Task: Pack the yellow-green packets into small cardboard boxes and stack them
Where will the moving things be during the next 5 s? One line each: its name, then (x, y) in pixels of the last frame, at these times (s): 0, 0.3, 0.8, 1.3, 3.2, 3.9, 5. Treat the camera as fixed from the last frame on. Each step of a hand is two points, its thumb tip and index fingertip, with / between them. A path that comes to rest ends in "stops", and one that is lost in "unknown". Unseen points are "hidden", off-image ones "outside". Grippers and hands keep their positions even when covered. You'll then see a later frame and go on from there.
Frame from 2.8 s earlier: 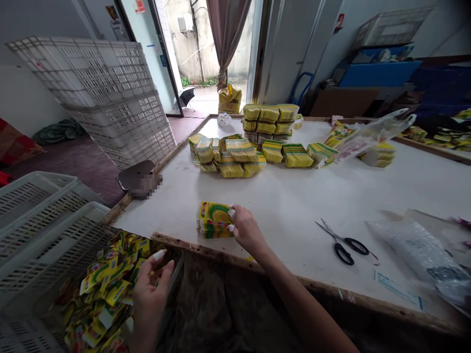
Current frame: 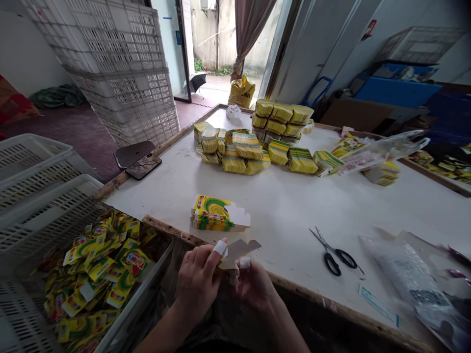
small yellow-green cardboard box: (227, 259) (219, 251) (227, 267) (224, 255) hidden hidden hidden
small yellow-green cardboard box: (218, 210) (218, 210) (218, 210) (218, 210) (213, 207) (201, 253) (216, 278)
left hand: (215, 261)/(222, 242) (219, 262)/(211, 236) (217, 278)/(222, 257) (214, 272)/(216, 243) (181, 255)/(173, 240) (173, 249)/(199, 241) (186, 293)/(204, 255)
right hand: (234, 262)/(235, 270) (233, 267)/(231, 266) (228, 272)/(222, 255) (237, 261)/(235, 234) (230, 220)/(224, 205) (204, 276)/(208, 252) (225, 279)/(222, 280)

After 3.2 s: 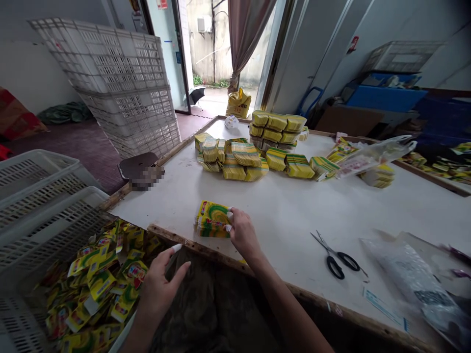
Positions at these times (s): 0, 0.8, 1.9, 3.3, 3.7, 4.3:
small yellow-green cardboard box: (216, 214) (206, 258) (221, 284) (233, 268) (235, 264) (233, 269)
left hand: (187, 262)/(178, 248) (181, 255)/(204, 247) (193, 297)/(209, 261) (223, 269)/(232, 261) (224, 268)/(230, 256) (229, 280)/(227, 260)
right hand: (233, 226)/(226, 212) (210, 281)/(213, 258) (230, 284)/(227, 286) (243, 272)/(242, 271) unknown

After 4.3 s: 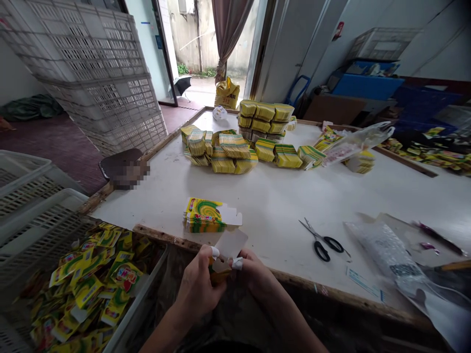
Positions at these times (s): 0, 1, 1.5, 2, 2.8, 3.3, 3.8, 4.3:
small yellow-green cardboard box: (223, 263) (216, 262) (212, 261) hidden hidden hidden hidden hidden
small yellow-green cardboard box: (210, 211) (210, 211) (210, 211) (205, 209) (180, 259) (201, 249) (199, 285) (213, 260)
left hand: (220, 273)/(217, 255) (212, 275)/(210, 251) (209, 272)/(206, 249) (156, 258)/(133, 248) (148, 265)/(188, 243) (192, 253)/(198, 253) (152, 270)/(193, 245) (208, 269)/(201, 249)
right hand: (228, 265)/(227, 260) (231, 271)/(219, 252) (224, 269)/(217, 242) (223, 219)/(216, 206) (192, 291)/(195, 262) (210, 270)/(217, 263) (227, 267)/(214, 273) (232, 259)/(236, 253)

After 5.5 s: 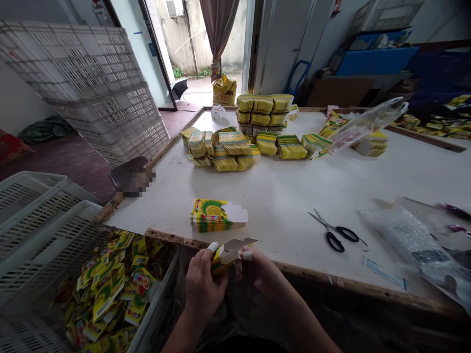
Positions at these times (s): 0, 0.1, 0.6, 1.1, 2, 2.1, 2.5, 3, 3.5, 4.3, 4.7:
small yellow-green cardboard box: (227, 257) (227, 258) (230, 260) (227, 258) (229, 259) (225, 262) (225, 266) (223, 265) (219, 263) hidden hidden
small yellow-green cardboard box: (216, 211) (216, 211) (216, 211) (216, 211) (216, 211) (216, 211) (216, 211) (216, 211) (216, 211) (181, 258) (200, 255)
left hand: (221, 263)/(215, 247) (221, 265)/(215, 248) (225, 268)/(217, 248) (230, 271)/(217, 243) (222, 277)/(218, 247) (220, 277)/(218, 248) (222, 280)/(221, 249) (222, 280)/(221, 248) (215, 279)/(210, 249) (162, 267)/(187, 240) (185, 265)/(200, 250)
right hand: (241, 255)/(241, 259) (241, 257)/(240, 258) (244, 256)/(243, 261) (237, 259)/(241, 255) (242, 262)/(232, 237) (241, 263)/(229, 242) (244, 267)/(231, 263) (240, 275)/(228, 255) (223, 272)/(225, 233) (208, 269)/(204, 241) (210, 277)/(212, 257)

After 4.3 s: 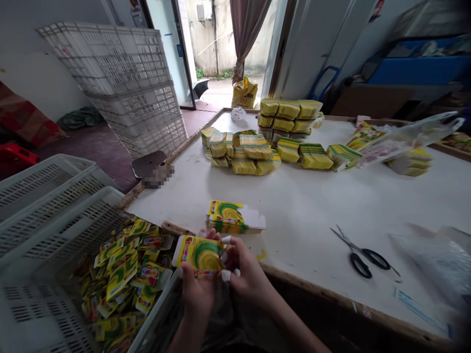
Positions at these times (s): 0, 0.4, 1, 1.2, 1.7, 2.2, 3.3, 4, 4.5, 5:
small yellow-green cardboard box: (200, 256) (219, 256) (236, 272) (242, 264) (244, 267) (245, 268) (246, 260) (243, 264) (239, 269) (237, 257)
left hand: (182, 261)/(204, 238) (204, 263)/(216, 250) (247, 297)/(238, 254) (240, 276)/(229, 248) (236, 268)/(237, 253) (234, 267)/(237, 253) (245, 272)/(236, 245) (238, 278)/(234, 247) (235, 284)/(234, 256) (234, 268)/(220, 239)
right hand: (223, 271)/(221, 242) (226, 280)/(228, 259) (249, 282)/(237, 278) (259, 260)/(260, 254) (253, 266)/(253, 270) unknown

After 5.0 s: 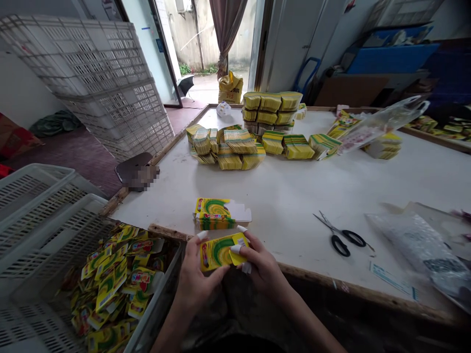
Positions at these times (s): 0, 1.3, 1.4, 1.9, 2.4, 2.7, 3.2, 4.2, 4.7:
small yellow-green cardboard box: (223, 252) (220, 254) (219, 254) (210, 255) hidden hidden hidden hidden hidden
small yellow-green cardboard box: (219, 209) (219, 209) (219, 209) (219, 209) (213, 207) (184, 257) (208, 251) (229, 259) (230, 262)
left hand: (221, 263)/(206, 237) (205, 252)/(194, 243) (205, 252)/(194, 242) (192, 257)/(180, 247) unknown
right hand: (241, 262)/(231, 251) (228, 268)/(227, 259) (228, 266)/(226, 249) (220, 243)/(225, 223) (232, 223)/(225, 208) (205, 278)/(206, 251) (228, 254)/(229, 253) (236, 257)/(233, 258) (240, 260)/(237, 263)

